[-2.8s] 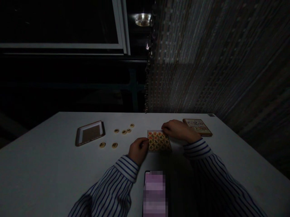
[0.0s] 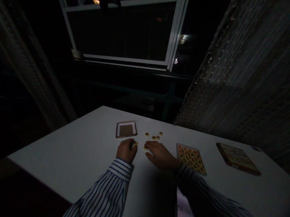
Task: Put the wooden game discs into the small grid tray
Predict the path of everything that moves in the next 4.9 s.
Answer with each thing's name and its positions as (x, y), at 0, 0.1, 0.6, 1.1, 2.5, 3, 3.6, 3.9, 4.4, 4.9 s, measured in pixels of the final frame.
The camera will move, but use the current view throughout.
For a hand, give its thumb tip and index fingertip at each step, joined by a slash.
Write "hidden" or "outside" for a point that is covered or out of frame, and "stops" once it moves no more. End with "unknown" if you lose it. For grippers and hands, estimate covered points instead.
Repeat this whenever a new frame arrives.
round wooden game disc: (135, 144) (136, 144) (135, 143) (136, 141) (145, 145) (157, 144) (174, 142) (179, 146) stops
left hand: (135, 146)/(134, 140) (135, 146)/(134, 140) (136, 145)/(135, 140) (138, 143)/(136, 138) (147, 148)/(144, 141) (159, 148)/(157, 140) (176, 145)/(173, 137) (181, 149)/(176, 142) (182, 152)/(178, 144) (183, 150)/(179, 146)
right hand: (147, 154)/(144, 145) (146, 155)/(143, 146) (147, 159)/(144, 148) (147, 159)/(144, 148) (173, 152)/(170, 140) (183, 148)/(181, 136) (191, 145)/(189, 134) (190, 145)/(186, 140) (185, 148)/(182, 148) (186, 148)/(182, 147)

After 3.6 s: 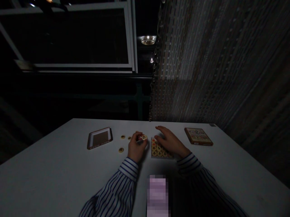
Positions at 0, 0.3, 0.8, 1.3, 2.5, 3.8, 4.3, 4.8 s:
round wooden game disc: (144, 137) (149, 140) (151, 141) (150, 140) (151, 140) (159, 142) stops
left hand: (146, 140)/(142, 134) (150, 142)/(146, 137) (153, 145)/(149, 138) (151, 142)/(149, 140) (149, 141)/(150, 138) (151, 146)/(152, 144) stops
right hand: (156, 137)/(155, 127) (156, 136)/(154, 133) (154, 141)/(152, 141) (153, 140)/(151, 140) (152, 142)/(151, 138) (160, 144)/(159, 141) stops

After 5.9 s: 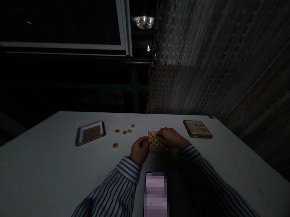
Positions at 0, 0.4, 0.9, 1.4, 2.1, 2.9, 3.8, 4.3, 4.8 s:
left hand: (149, 141)/(149, 138) (149, 141)/(149, 138) (149, 141)/(150, 139) (150, 143)/(152, 140) (153, 146)/(155, 141) (152, 147)/(156, 141) (150, 142)/(150, 144) (140, 136)/(140, 137) (125, 131)/(123, 131)
right hand: (159, 138)/(157, 137) (160, 138)/(158, 137) (160, 138)/(158, 136) (163, 136)/(160, 136) (164, 142)/(159, 142) (163, 143)/(160, 143) (161, 131)/(159, 130) (162, 130)/(158, 129) (157, 130)/(155, 130)

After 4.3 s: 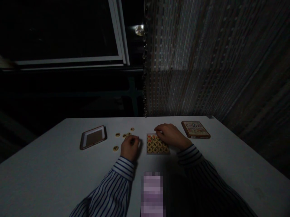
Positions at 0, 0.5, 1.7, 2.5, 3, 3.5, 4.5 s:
round wooden game disc: (125, 135) hidden (124, 136) (126, 134) (128, 131) (137, 136) (141, 137)
left hand: (138, 138)/(138, 139) (124, 134)/(123, 134) (125, 137)/(124, 134) (126, 135)/(124, 132) (130, 135)/(129, 131) (139, 138)/(136, 134) (144, 140)/(141, 136)
right hand: (157, 131)/(155, 131) (153, 132)/(151, 132) (131, 140)/(129, 139) (131, 138)/(129, 137) (136, 131)/(134, 129) (144, 128)/(141, 128) (144, 135)/(142, 136)

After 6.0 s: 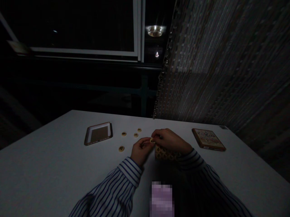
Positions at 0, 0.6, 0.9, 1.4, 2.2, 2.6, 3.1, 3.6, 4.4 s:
round wooden game disc: (152, 140) (152, 140) (152, 140) (153, 141) (154, 143) (154, 142) (151, 139) (152, 139) (160, 137)
right hand: (154, 139)/(152, 138) (155, 139)/(152, 138) (156, 139)/(152, 137) (157, 140)/(152, 138) (155, 140)/(154, 141) (156, 139)/(154, 140) (153, 141)/(151, 139) (153, 141)/(152, 138) (161, 140)/(159, 137)

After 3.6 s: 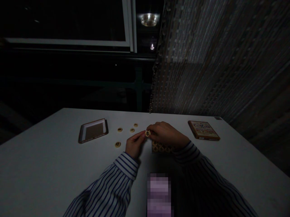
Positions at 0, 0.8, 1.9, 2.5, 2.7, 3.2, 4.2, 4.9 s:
round wooden game disc: (148, 133) (156, 131) (157, 135) (157, 135) (157, 135) (157, 135) hidden hidden
left hand: (145, 135)/(146, 131) (149, 137)/(149, 135) stops
right hand: (148, 135)/(148, 132) (157, 133)/(155, 130) (157, 138)/(157, 137) (159, 137)/(157, 136) (159, 137)/(156, 136) (159, 138)/(157, 137) (159, 135)/(157, 135) (160, 125)/(156, 122)

